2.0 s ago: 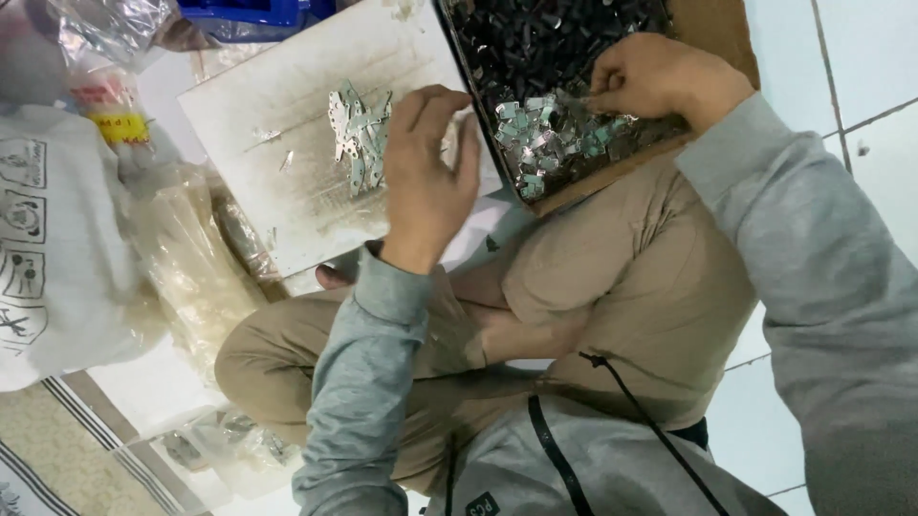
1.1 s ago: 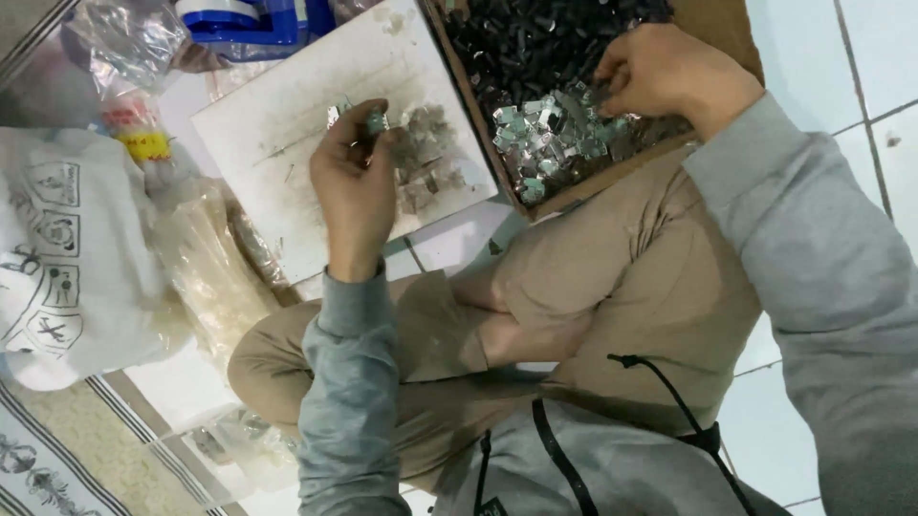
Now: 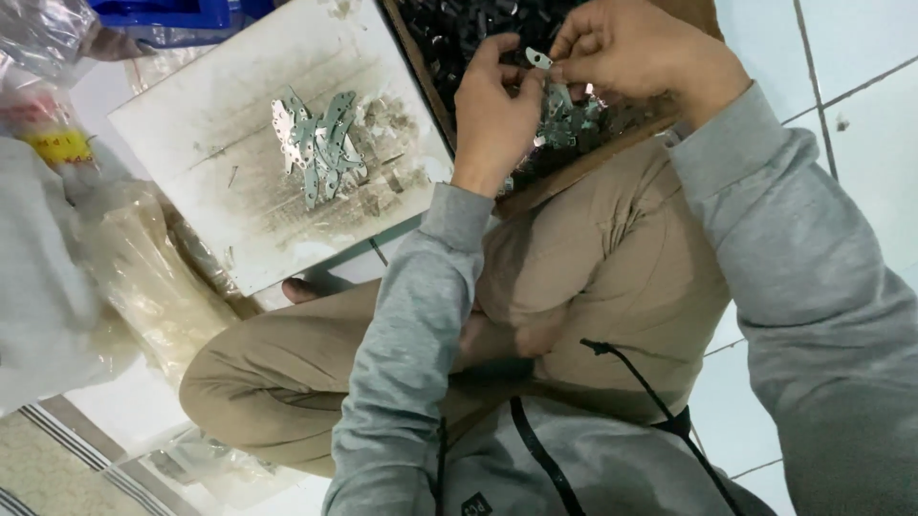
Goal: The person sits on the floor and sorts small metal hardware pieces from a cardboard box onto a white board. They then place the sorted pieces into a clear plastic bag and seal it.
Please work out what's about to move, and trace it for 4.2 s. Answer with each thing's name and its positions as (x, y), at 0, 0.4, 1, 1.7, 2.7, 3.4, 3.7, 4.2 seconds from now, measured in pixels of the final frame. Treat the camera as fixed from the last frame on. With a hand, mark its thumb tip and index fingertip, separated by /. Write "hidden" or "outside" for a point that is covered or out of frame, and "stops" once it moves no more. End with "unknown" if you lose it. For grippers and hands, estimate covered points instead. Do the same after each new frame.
perforated silver metal plate: (536, 59) (532, 63) (282, 115) hidden hidden hidden hidden hidden
left hand: (535, 70)/(521, 38) (536, 70)/(535, 83) (297, 125)/(254, 96) (501, 118)/(516, 93) (534, 176)/(553, 184) (545, 164)/(543, 182) (521, 177)/(535, 182) (523, 175)/(538, 183)
right hand: (548, 73)/(556, 68) (547, 75)/(544, 71) (596, 77)/(592, 60) (588, 85)/(568, 90) (612, 104)/(626, 120) (627, 106)/(617, 121) (616, 85)/(619, 50) (608, 69)/(608, 52)

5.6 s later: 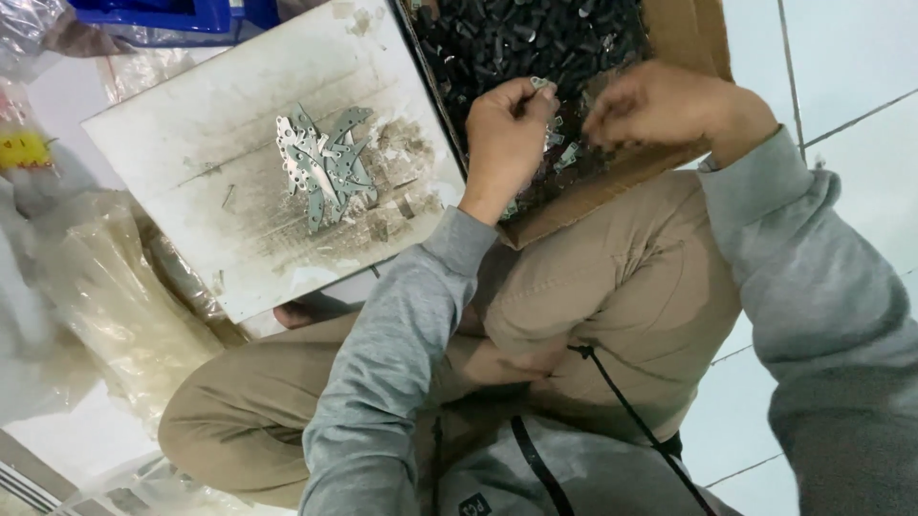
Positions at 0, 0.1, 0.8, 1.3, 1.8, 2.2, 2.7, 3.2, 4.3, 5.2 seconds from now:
perforated silver metal plate: (541, 85) (535, 85) (530, 86) (519, 91) (507, 96) (491, 62) (505, 71) (516, 84) hidden hidden
left hand: (550, 89)/(552, 116) (545, 91)/(551, 112) (531, 93)/(530, 118) (535, 200)/(569, 193) (502, 94)/(515, 105) (486, 76)/(506, 72) (499, 83)/(514, 72) (511, 96)/(529, 86) (540, 201)/(544, 216) (513, 202)/(522, 212)
right hand: (595, 141)/(584, 137) (590, 165)/(576, 170) (613, 90)/(578, 96) (625, 124)/(574, 125) (582, 161)/(551, 160) (507, 176)/(482, 123) (561, 166)/(512, 153) (580, 136)/(555, 117) (605, 120)/(576, 129) (605, 120)/(561, 115)

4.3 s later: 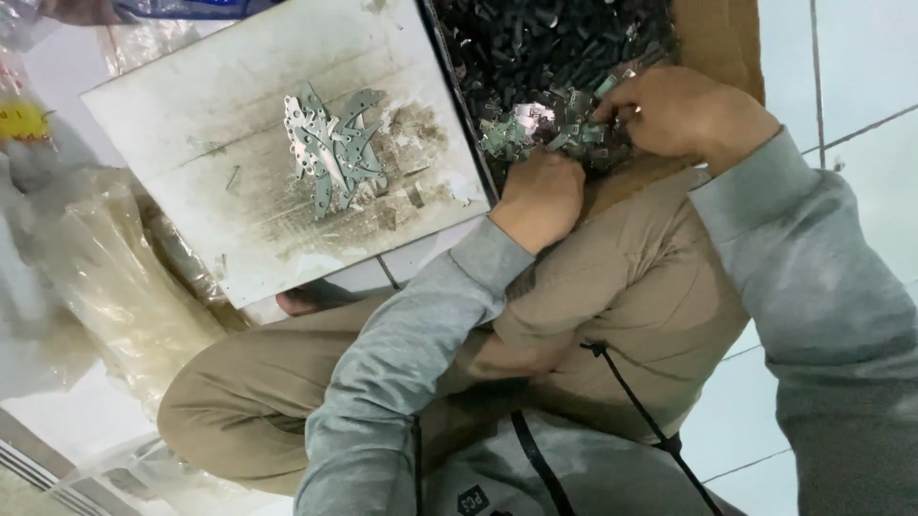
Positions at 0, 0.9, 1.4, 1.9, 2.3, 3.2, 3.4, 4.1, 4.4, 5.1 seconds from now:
small clear plastic bag: hidden hidden hidden hidden hidden (119, 330) (113, 321) (63, 338) outside (265, 368)
pile of curved perforated metal plates: (331, 148) (331, 148) (331, 148) (328, 174) (318, 174) (326, 148) stops
left hand: (555, 193)/(559, 209) (528, 193)/(537, 204) (438, 117)/(445, 101) (255, 215)/(236, 179) (325, 240)/(285, 203) (127, 364)/(130, 363) (139, 356)/(136, 364) (81, 387)/(79, 378) (32, 483)/(39, 462) (315, 419)/(304, 390)
right hand: (628, 112)/(596, 120) (629, 113)/(583, 105) (562, 91)/(539, 71) (382, 200)/(367, 134) (341, 228)/(327, 164) (332, 253)/(314, 209) (334, 257)/(318, 213) (340, 257)/(329, 203) (338, 356)/(316, 319) (342, 381)/(315, 355)

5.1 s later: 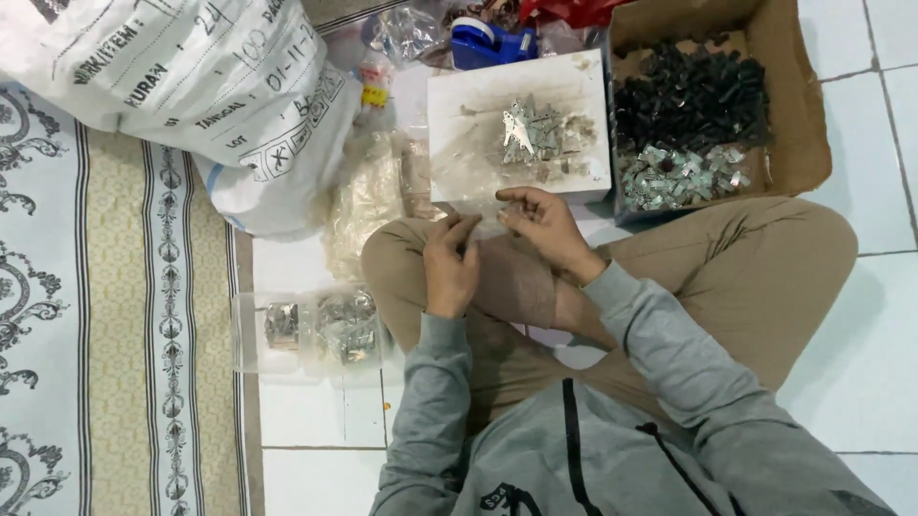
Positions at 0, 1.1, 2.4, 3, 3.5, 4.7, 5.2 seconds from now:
small clear plastic bag: (470, 183) (487, 189) (486, 186) (495, 180) (488, 206) (471, 146) (452, 105)
left hand: (473, 239)/(479, 214) (480, 208)/(452, 184) (499, 220)/(501, 208) (505, 227)/(502, 222) (485, 212)/(483, 203) (457, 170)/(462, 166) (471, 149)/(472, 142)
right hand: (502, 216)/(496, 194) (513, 263)/(516, 266) (521, 231)/(516, 205) (531, 217)/(520, 203) (508, 223)/(508, 230) (507, 189)/(520, 159) (500, 156)/(526, 103)

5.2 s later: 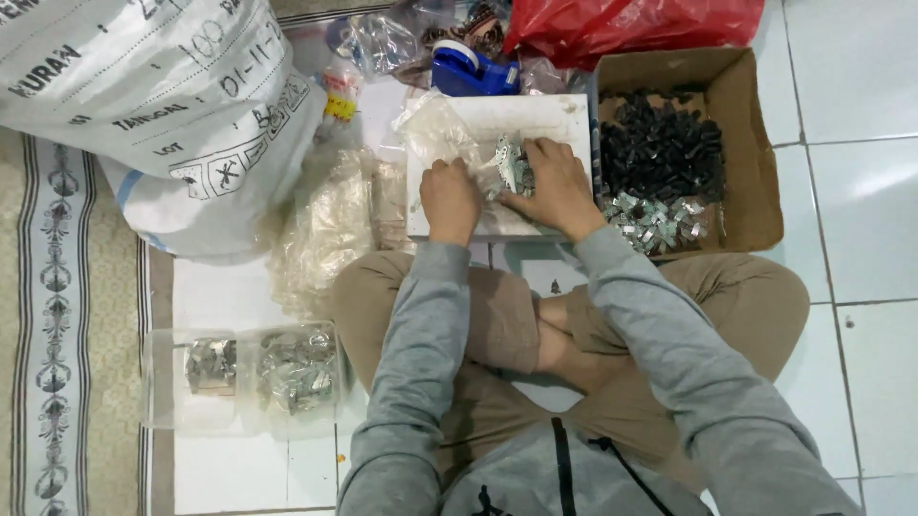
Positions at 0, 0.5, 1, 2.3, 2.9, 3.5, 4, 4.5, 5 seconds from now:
pile of curved perforated metal plates: (514, 165) (506, 162) (501, 164) (488, 155) (505, 159) (498, 161) stops
left hand: (459, 182)/(460, 175) (463, 173)/(458, 180) (463, 170)/(461, 160) (457, 151)/(457, 131) (454, 152)/(454, 136) (462, 156)/(461, 147) (458, 147)/(459, 141) (472, 162)/(478, 143) (480, 166)/(486, 143)
right hand: (497, 196)/(524, 142) (530, 178)/(530, 171) (536, 157)/(531, 150) (485, 173)/(495, 156) (498, 171)/(528, 145) (501, 171)/(508, 160) (520, 144)/(527, 138) (496, 152)/(505, 150) (496, 152)/(496, 144)

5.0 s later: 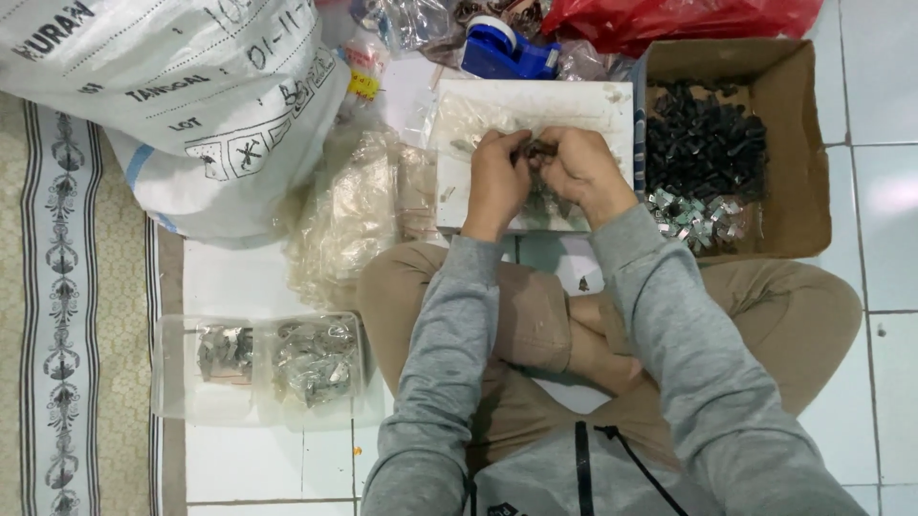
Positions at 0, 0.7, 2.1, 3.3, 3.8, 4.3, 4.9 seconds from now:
small clear plastic bag: (479, 123) (510, 124) (463, 123) stops
pile of curved perforated metal plates: (541, 161) (541, 161) (559, 152) (550, 153) (546, 154) (550, 155) (548, 179)
left hand: (520, 157)/(528, 133) (495, 106)/(498, 91) (497, 145)/(500, 147) (510, 155)/(511, 154) (511, 160)/(508, 155) (509, 150)/(509, 148) (526, 156)/(531, 151)
right hand: (531, 142)/(530, 133) (569, 145)/(557, 127) (557, 171)/(586, 135) (563, 171)/(569, 169) (565, 164)/(572, 159) (575, 151)/(575, 155) (540, 149)/(537, 155)

